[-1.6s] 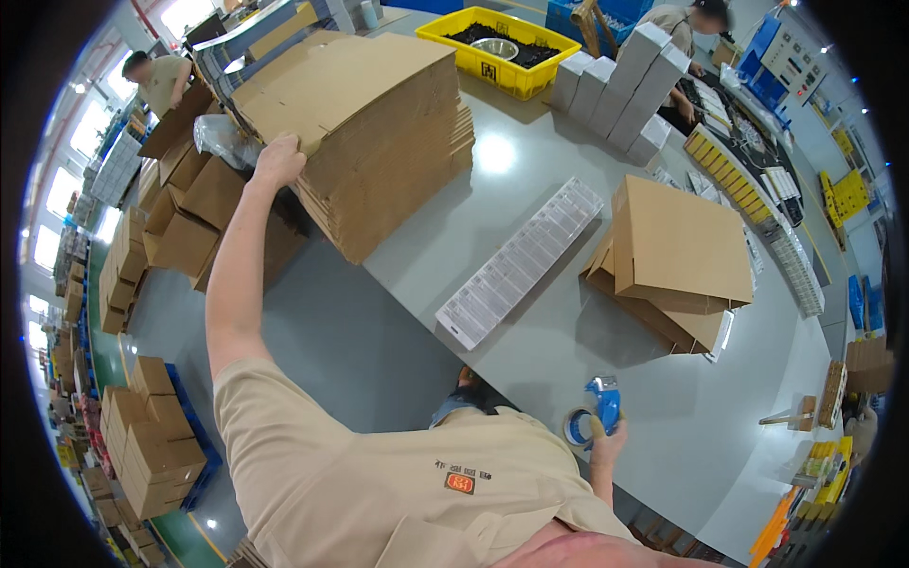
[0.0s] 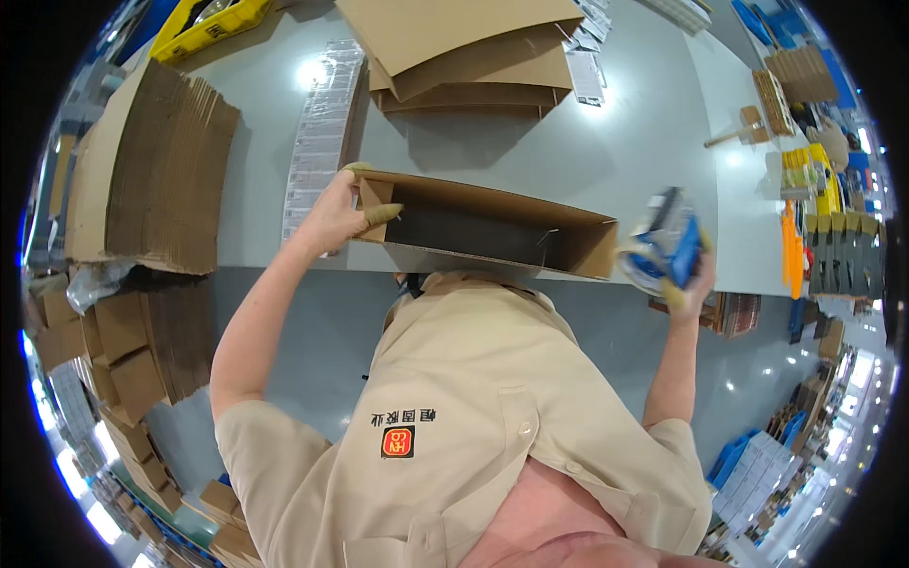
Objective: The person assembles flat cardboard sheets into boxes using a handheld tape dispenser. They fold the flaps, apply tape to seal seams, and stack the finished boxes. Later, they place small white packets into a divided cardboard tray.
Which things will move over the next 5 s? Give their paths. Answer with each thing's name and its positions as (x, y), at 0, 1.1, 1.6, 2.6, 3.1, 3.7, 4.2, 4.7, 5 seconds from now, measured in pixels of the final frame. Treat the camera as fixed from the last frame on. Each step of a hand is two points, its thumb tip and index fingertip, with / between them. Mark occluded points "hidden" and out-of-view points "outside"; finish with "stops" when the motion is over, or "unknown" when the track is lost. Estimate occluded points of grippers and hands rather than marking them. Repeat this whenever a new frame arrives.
blue tape dispenser: (663, 248) (619, 198) (620, 235) (519, 234) (605, 262) (620, 277) (613, 245) outside (680, 154)
narrow cardboard box: (486, 227) (514, 240) (506, 244) (458, 227) (477, 243) (481, 239) (482, 224) (471, 17) (477, 11)
left hand: (395, 212)/(372, 181) (449, 218)/(436, 168) (453, 222)/(440, 183) (375, 195)/(382, 192) (350, 203)/(353, 220) (326, 188)/(328, 179) (371, 250)/(354, 211) (351, 21)/(342, 43) (424, 99)/(427, 100)
right hand: (649, 254)/(677, 206) (625, 235)/(630, 170) (618, 274)/(633, 198) (544, 273)/(533, 197) (629, 289)/(619, 241) (609, 267)/(611, 242) (629, 241)/(619, 242) outside (697, 155)/(689, 151)

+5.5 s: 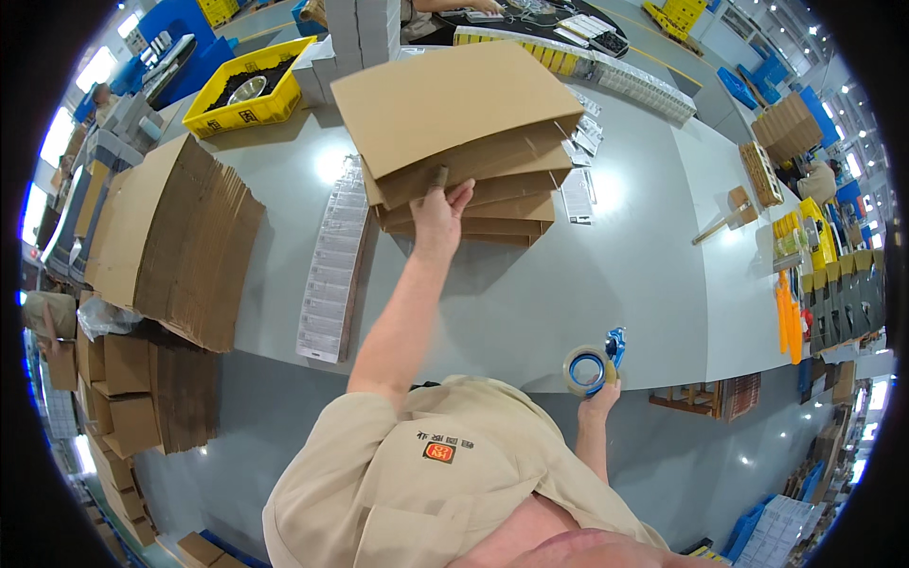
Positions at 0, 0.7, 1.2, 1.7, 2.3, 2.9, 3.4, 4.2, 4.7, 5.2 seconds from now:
blue tape dispenser: (595, 364) (600, 362) (531, 358) (508, 359) (509, 349) (580, 262) (656, 310) (585, 345) (608, 323) (582, 351)
narrow cardboard box: (454, 114) (478, 132) stops
narrow cardboard box: (135, 224) (135, 224) (148, 215) (138, 208) (130, 200) (449, 324) (482, 332) (473, 341) (494, 350) (484, 353)
left hand: (441, 175)/(439, 168) (238, 224)/(226, 229) (150, 289)/(150, 285) (153, 280)/(148, 289) (92, 303)/(91, 285) (312, 271)/(317, 245) (394, 310)/(383, 283) (380, 329)/(383, 309) (422, 318)/(434, 301) (438, 311)/(448, 283)
right hand: (611, 365)/(608, 366) (607, 354)/(612, 351) (528, 375)/(546, 345) (504, 375)/(524, 340) (507, 371)/(527, 330) (591, 263)/(593, 268) (647, 320)/(672, 309) (594, 383)/(600, 309) (609, 365)/(618, 294) (602, 399)/(595, 320)

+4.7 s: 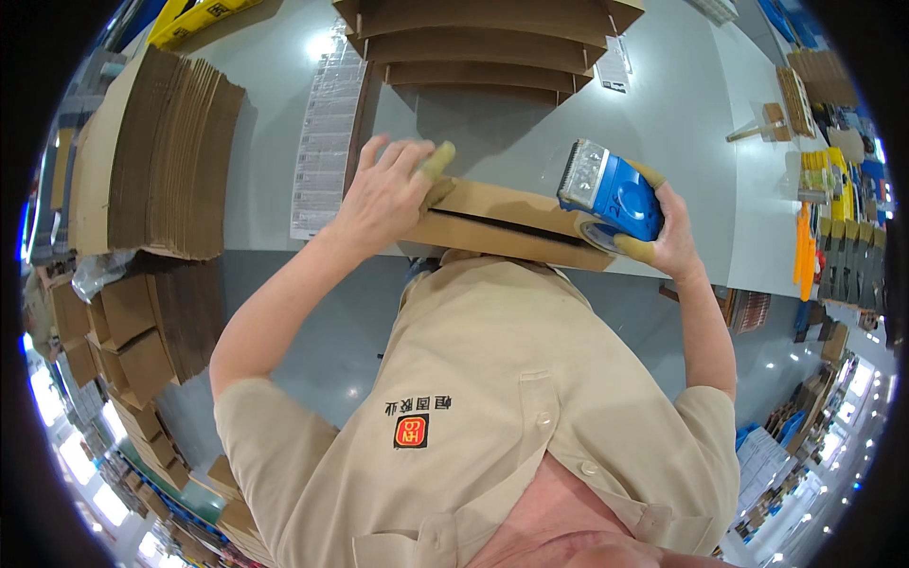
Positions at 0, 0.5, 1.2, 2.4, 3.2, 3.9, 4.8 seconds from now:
blue tape dispenser: (611, 196) (586, 222) (540, 231) (499, 241) (645, 226) (591, 197) (594, 230)
narrow cardboard box: (504, 224) (497, 224) (458, 221) (460, 233) (528, 214) (486, 159) outside
left hand: (422, 191)/(433, 173) (438, 182)/(446, 153) (422, 192)/(434, 196) (435, 255)/(432, 176) (433, 242)/(414, 153) (432, 190)/(451, 112) outside
right hand: (612, 238)/(622, 168) (604, 271)/(598, 192) (568, 272)/(556, 192) (537, 274)/(539, 226) (653, 249)/(642, 207) (612, 213)/(621, 193) (607, 229)/(608, 228)

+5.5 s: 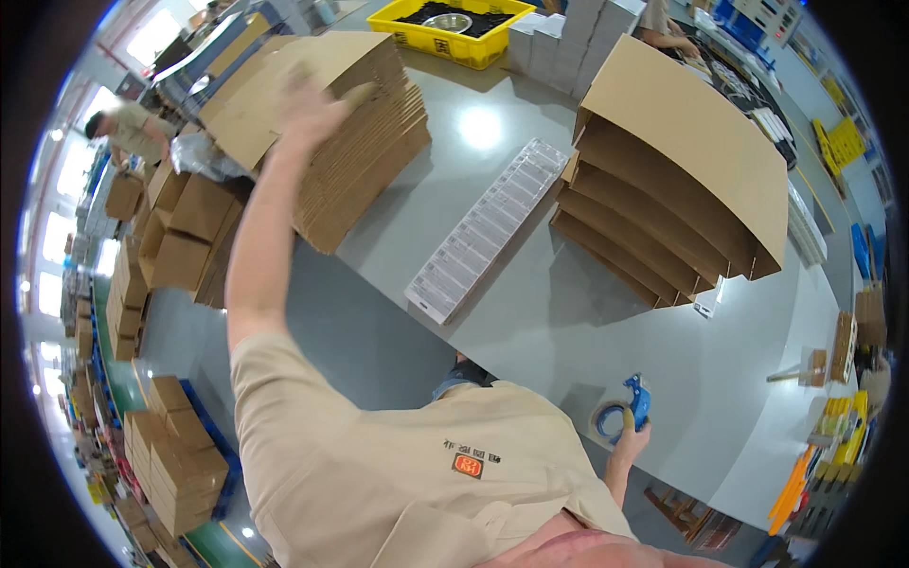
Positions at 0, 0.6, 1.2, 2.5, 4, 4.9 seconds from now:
blue tape dispenser: (625, 410) (549, 318) (595, 306) (658, 417) (643, 406) (590, 366)
narrow cardboard box: (284, 88) (301, 61) (437, 104) (609, 332) (582, 365) (577, 321)
left hand: (339, 105)/(321, 90) (240, 142)/(242, 128) (251, 109)/(260, 91) (509, 262)/(511, 226) (538, 311)/(547, 287) (517, 244)/(516, 230)
right hand: (626, 407)/(635, 408) (533, 334)/(565, 320) (577, 312)/(607, 313) (630, 440)/(683, 402) (623, 441)/(668, 381) (595, 406)/(620, 354)

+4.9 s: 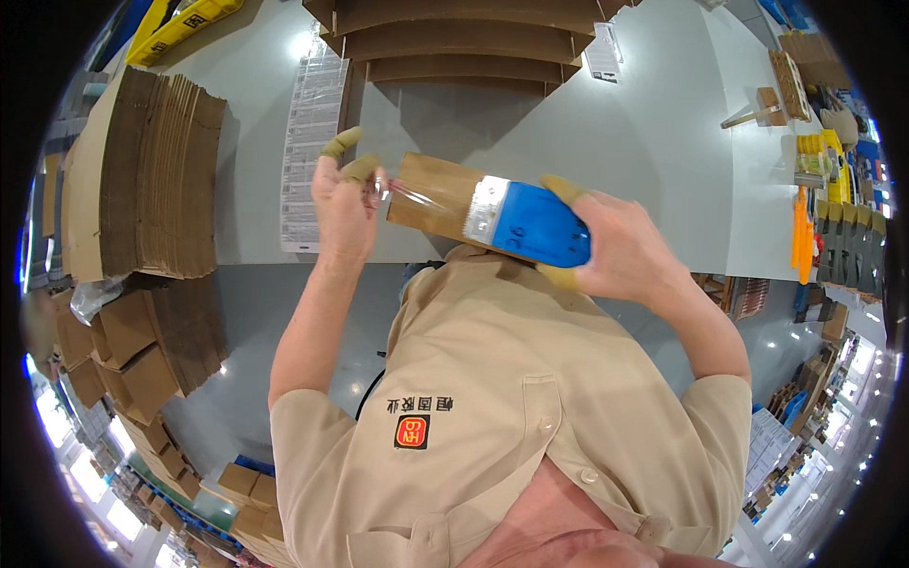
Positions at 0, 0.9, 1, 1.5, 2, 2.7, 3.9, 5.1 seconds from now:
blue tape dispenser: (528, 223) (641, 248) (642, 252) (609, 244) (609, 259) (775, 83) (66, 281) (77, 233)
narrow cardboard box: (462, 11) (462, 11) (462, 11) (462, 11) (462, 11) (462, 11) (462, 11) outside
narrow cardboard box: (462, 203) (493, 209) (496, 208) (481, 227) (475, 267) (560, 5) hidden hidden
bunch of three cardboard boxes: (462, 65) (462, 65) (462, 65) (462, 65) (462, 65) (462, 65) (462, 65) outside
left hand: (376, 149)/(370, 135) (370, 165)/(364, 150) (370, 165)/(363, 152) (349, 151)/(350, 152) (560, 232)/(571, 177) unknown
right hand: (558, 262)/(554, 193) (630, 256)/(625, 223) (627, 253)/(622, 222) (622, 237)/(614, 241) (624, 255)/(618, 258) (803, 106)/(779, 77) (64, 295)/(55, 286) (501, 32)/(494, 35)

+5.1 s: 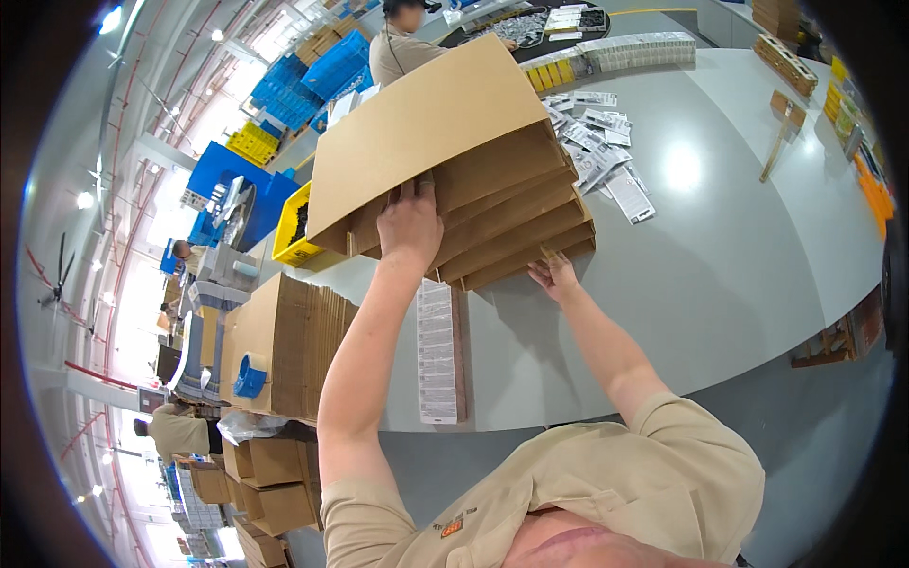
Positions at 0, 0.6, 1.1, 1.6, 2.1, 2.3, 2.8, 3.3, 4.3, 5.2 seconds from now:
narrow cardboard box: (490, 202) (568, 304) (577, 285) (615, 280) (572, 315) (557, 329) (539, 338) (561, 323) (417, 332) (402, 316)
narrow cardboard box: (476, 173) (516, 309) (515, 293) (544, 293) (516, 339) (503, 356) (485, 370) (498, 353) (409, 385) (397, 370)
narrow cardboard box: (426, 142) (444, 321) (423, 295) (466, 316) (419, 383) (406, 403) (392, 419) (410, 399) (394, 451) (376, 433)
bunch of three cardboard boxes: (518, 244) (657, 286) (709, 266) (725, 247) (669, 269) (651, 275) (635, 272) (686, 251) (434, 242) (402, 232)
left hand: (433, 219)/(422, 172) (499, 304)/(494, 311) (499, 325)/(497, 307) (548, 375)/(545, 361) (503, 378)/(499, 379) (494, 391)/(492, 396) (483, 399)/(481, 411) (507, 383)/(506, 389) (446, 407)/(410, 426) (453, 385)/(420, 402)
right hand: (544, 245)/(544, 244) (655, 257)/(675, 262) (704, 263)/(706, 259) (690, 330)/(693, 322) (671, 320)/(671, 313) (655, 324)/(657, 318) (643, 324)/(646, 321) (687, 330)/(689, 317) (443, 242)/(437, 234) (427, 232)/(427, 216)

